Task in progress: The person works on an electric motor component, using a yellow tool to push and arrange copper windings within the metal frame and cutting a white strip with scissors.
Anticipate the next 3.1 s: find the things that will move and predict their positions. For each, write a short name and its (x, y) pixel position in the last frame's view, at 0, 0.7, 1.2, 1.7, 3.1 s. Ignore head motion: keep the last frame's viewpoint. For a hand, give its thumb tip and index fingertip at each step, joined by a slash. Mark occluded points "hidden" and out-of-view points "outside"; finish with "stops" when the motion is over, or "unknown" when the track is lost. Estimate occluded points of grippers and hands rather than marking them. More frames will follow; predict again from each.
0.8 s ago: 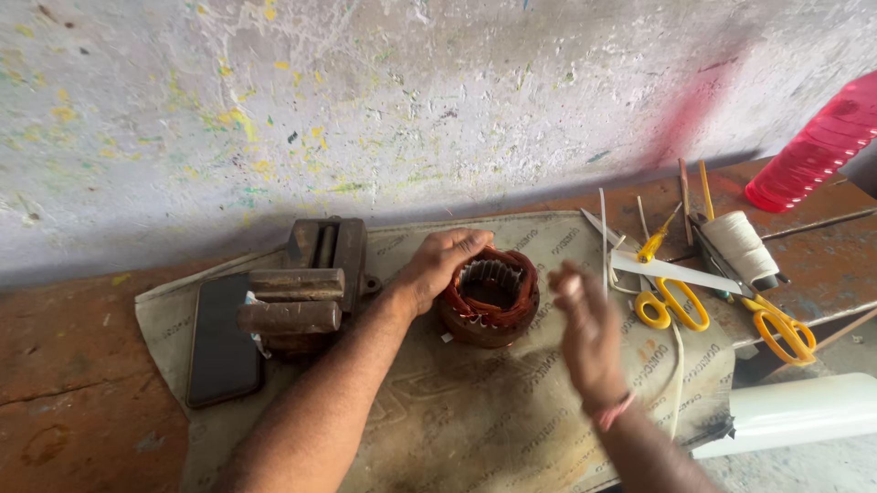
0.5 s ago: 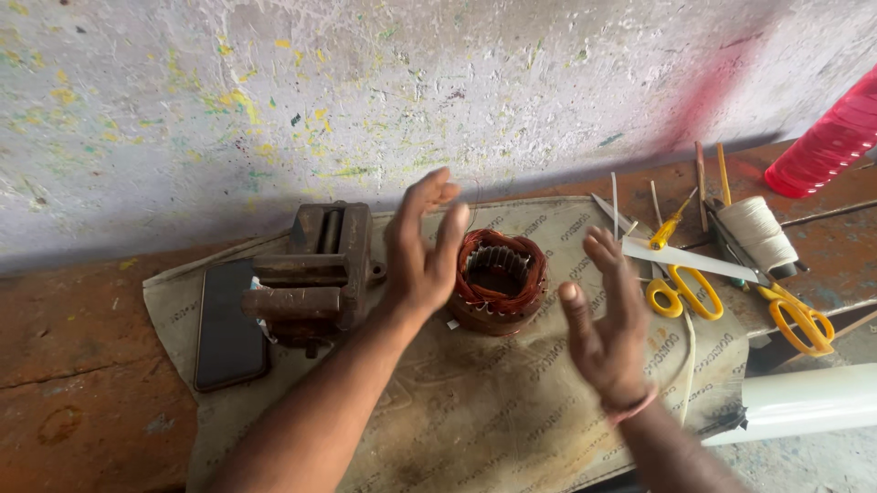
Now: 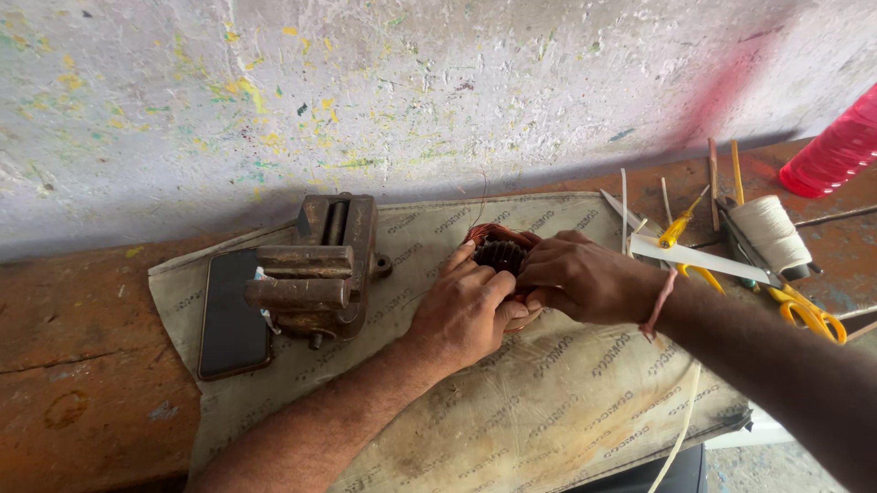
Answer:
motor stator with copper windings: (499, 270) (501, 265) (503, 276) (505, 273) (525, 260)
left hand: (525, 308)/(504, 297) (525, 312)/(513, 280) (527, 301)/(522, 304) (436, 256)/(452, 216) (544, 293)/(515, 286)
right hand: (523, 304)/(511, 288) (533, 321)/(513, 274) (536, 306)/(538, 299) (499, 329)/(503, 278) (538, 282)/(545, 282)

